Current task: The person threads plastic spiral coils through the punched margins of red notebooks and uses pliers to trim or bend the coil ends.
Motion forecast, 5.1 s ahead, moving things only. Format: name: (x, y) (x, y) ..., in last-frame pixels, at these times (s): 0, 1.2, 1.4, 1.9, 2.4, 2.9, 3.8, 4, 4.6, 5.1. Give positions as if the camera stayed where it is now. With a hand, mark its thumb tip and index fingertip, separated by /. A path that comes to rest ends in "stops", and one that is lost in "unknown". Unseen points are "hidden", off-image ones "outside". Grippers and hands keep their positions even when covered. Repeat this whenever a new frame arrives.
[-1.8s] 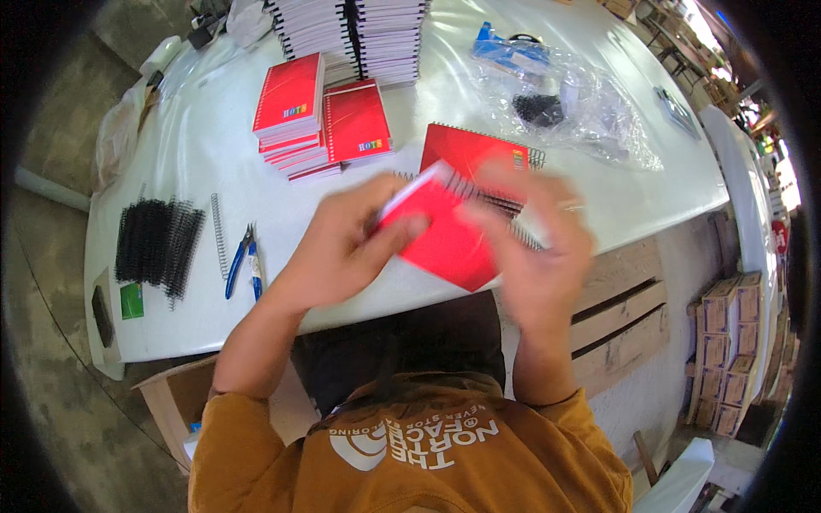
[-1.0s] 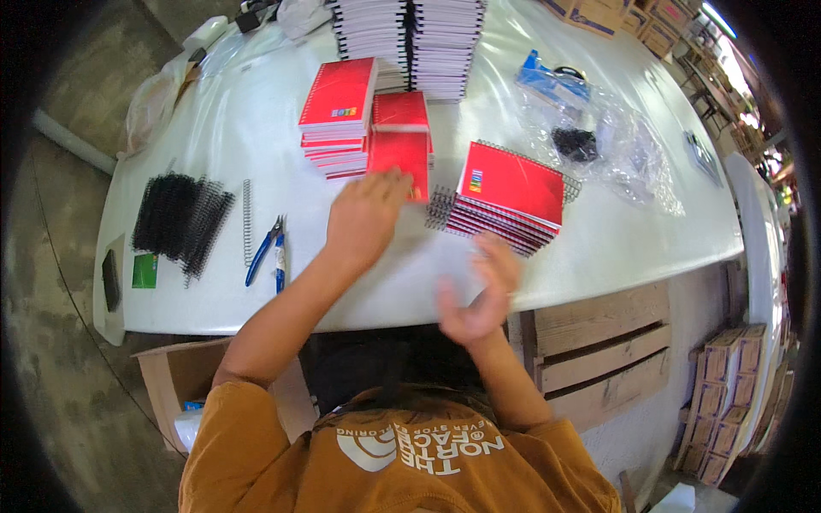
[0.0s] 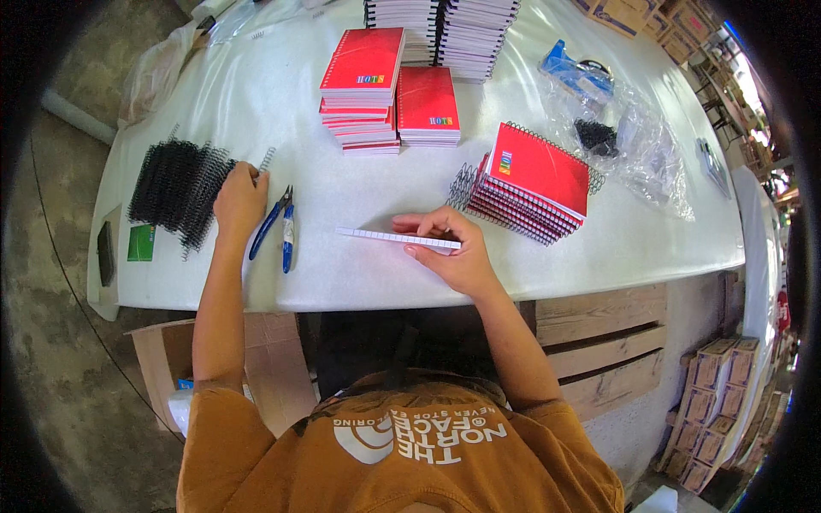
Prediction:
red notebook: (400, 239) (396, 235) (391, 252) (392, 249) (388, 251) (379, 273) (379, 287) (367, 302) (358, 289) (395, 209)
black spiral coil: (258, 180) (303, 187) (314, 219) (313, 220) (299, 217) (302, 227) (317, 256) (289, 264) (323, 268) (376, 220)
left hand: (262, 171)/(251, 166) (344, 227)/(349, 207) (345, 229)/(345, 209) (340, 237)/(342, 221) (332, 243)/(337, 214) (372, 327)/(348, 265) (385, 343)/(345, 265) (385, 344)/(341, 258) (370, 332)/(373, 254) (368, 327)/(352, 256)
right hand: (409, 245)/(406, 229) (415, 247)/(402, 223) (405, 261)/(392, 239) (405, 261)/(393, 236) (402, 264)/(391, 235) (399, 288)/(378, 261) (388, 291)/(366, 265) (377, 299)/(355, 270) (372, 299)/(361, 241) (340, 328)/(343, 231)

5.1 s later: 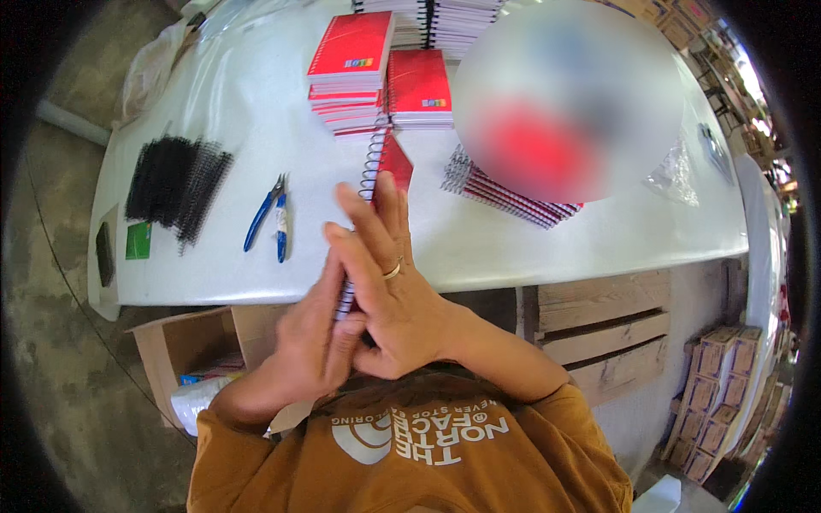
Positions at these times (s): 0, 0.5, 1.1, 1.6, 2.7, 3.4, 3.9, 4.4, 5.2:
red notebook: (382, 192) (406, 271) (578, 119) (543, 145) stops
red notebook: (418, 82) (418, 82) (418, 82) (415, 80) (391, 204) (421, 190) (410, 193) (405, 198) (388, 237)
black spiral coil: (363, 205) (408, 240) (547, 154) hidden hidden hidden hidden hidden hidden
black spiral coil: hidden hidden hidden hidden hidden (294, 179) (313, 205) (312, 181) (292, 218)
bunch of black spiral coils: (203, 192) (203, 192) (203, 192) (203, 192) (212, 195) (225, 203) stops
left hand: (359, 317)/(341, 243) (382, 243)/(390, 234) (508, 138)/(500, 134) (418, 126)/(422, 98) (241, 173)/(226, 176) (299, 178)/(290, 177) (326, 191)/(330, 212) (327, 173)/(320, 187) (331, 211)/(325, 191)
right hand: (331, 319)/(328, 217) (399, 250)/(406, 243) (605, 172)/(621, 160) (543, 212)/(596, 200) (404, 212)/(393, 186) (434, 202)/(433, 175) (420, 206)/(416, 182) (418, 211)/(409, 187) (402, 248)/(387, 225)

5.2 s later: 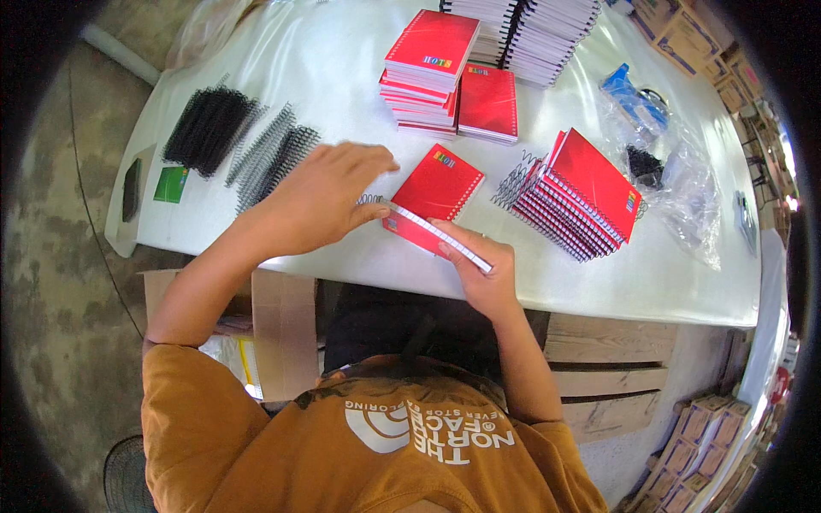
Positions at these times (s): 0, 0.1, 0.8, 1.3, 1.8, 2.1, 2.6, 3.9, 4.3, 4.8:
red notebook: (434, 236) (425, 247) (395, 273) (386, 276) (387, 245) (386, 245) (422, 273) (487, 277) (516, 282) (618, 178)
black spiral coil: (346, 196) (340, 203) (335, 227) (339, 244) (379, 238) (376, 235) (431, 240) (506, 267) (519, 281) (648, 148)
left hand: (386, 198)/(385, 178) (365, 234)/(367, 211) (392, 297)/(352, 213) (365, 278)/(312, 209) (406, 355)/(417, 291) (408, 348)/(398, 273) (402, 241)/(400, 231) (474, 260)/(487, 246) (488, 276)/(500, 259) (579, 106)/(577, 97)
right hand: (445, 249)/(436, 224) (438, 257)/(427, 234) (412, 278)/(395, 257) (400, 290)/(393, 241) (391, 277)/(406, 218) (393, 270)/(415, 210) (430, 252)/(438, 233) (493, 273)/(503, 259) (504, 284)/(533, 278) (682, 247)/(705, 240)

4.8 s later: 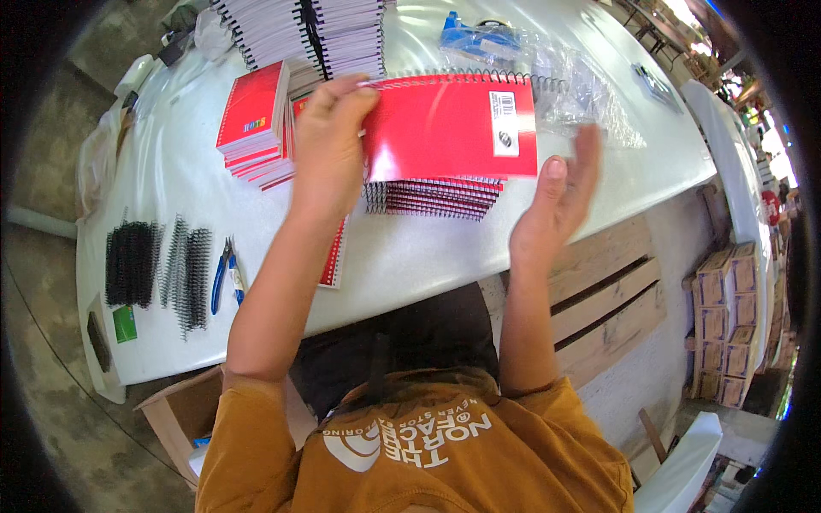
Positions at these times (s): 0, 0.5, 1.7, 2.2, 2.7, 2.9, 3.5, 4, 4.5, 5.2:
red notebook: (449, 128) (442, 147) stops
red notebook: (327, 250) (327, 250) (316, 282) (319, 259) (322, 250) (323, 248) (323, 255) (320, 277) (305, 326) (315, 316)
black spiral coil: (468, 80) (454, 120) hidden hidden hidden hidden hidden hidden hidden hidden
black spiral coil: hidden hidden hidden (175, 266) (239, 269) (237, 264) (232, 257) (243, 273) (249, 309) (265, 306)
left hand: (374, 90)/(374, 81) (394, 133)/(378, 135) (285, 301)/(273, 266) (183, 251)/(172, 251) (253, 258)/(255, 267) (254, 252)/(253, 261) (249, 242)/(252, 258) (261, 298)/(260, 265) (337, 362)/(284, 313) (357, 384)/(310, 335)
right hand: (552, 151)/(583, 127) (490, 155)/(494, 141) (348, 275)/(347, 259) (333, 265)/(312, 248) (335, 254)/(320, 234) (337, 255)/(322, 235) (337, 260)/(318, 244) (334, 279)/(307, 266) (322, 327)/(295, 314) (326, 317)/(302, 291)

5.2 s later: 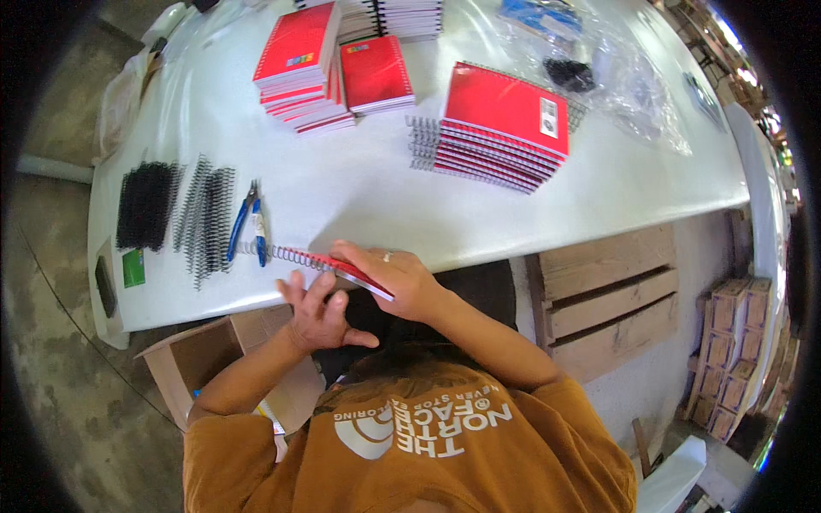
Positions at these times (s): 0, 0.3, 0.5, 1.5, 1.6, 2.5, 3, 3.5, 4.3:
red notebook: (344, 271) (344, 265) (347, 277) (283, 287) (341, 230) (341, 240) (336, 229) (341, 227) (344, 227)
black spiral coil: (289, 255) (301, 246) (296, 253) (266, 297) (327, 225) (315, 230) (315, 217) stops
left hand: (376, 349)/(336, 292) (380, 340)/(338, 274) (390, 324)/(350, 259) (264, 54)/(234, 20) (338, 116)/(325, 107) (400, 309)/(356, 231) (402, 285)/(354, 207) (359, 243)/(370, 210) (372, 241)/(377, 221)
right hand: (356, 273)/(335, 242) (354, 275)/(339, 222) (350, 288)/(330, 230) (301, 297)/(299, 286) (347, 235)/(362, 214) (354, 254)/(331, 223) (358, 243)/(341, 210) (357, 244)/(347, 219) (356, 243)/(346, 220)

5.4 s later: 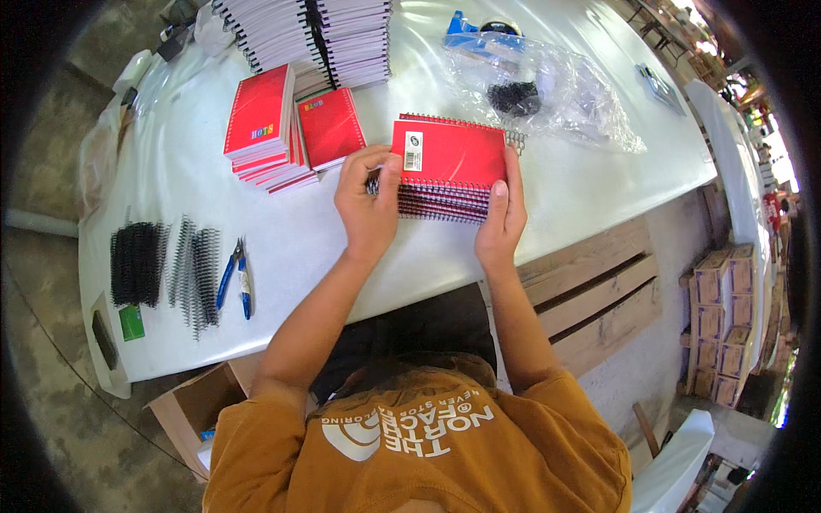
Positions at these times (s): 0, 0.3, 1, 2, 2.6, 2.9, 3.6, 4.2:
red notebook: (258, 110) (258, 110) (260, 118) (329, 259) (334, 250) (333, 242) (332, 248) (332, 249)
black spiral coil: hidden hidden hidden hidden (167, 258) (251, 272) (238, 272) (247, 261)
left hand: (405, 166)/(387, 148) (324, 139)/(305, 105) (257, 143)/(254, 127) (266, 269)/(259, 247) (168, 237)/(172, 243) (266, 258)/(269, 268) (260, 223)/(258, 262) (278, 258)/(267, 242)
right hand: (512, 185)/(521, 150) (499, 220)/(548, 186) (335, 272)/(323, 254) (339, 271)/(326, 248) (344, 255)/(326, 238) (345, 251)/(332, 232) (344, 253)/(327, 237) (343, 255)/(325, 240)

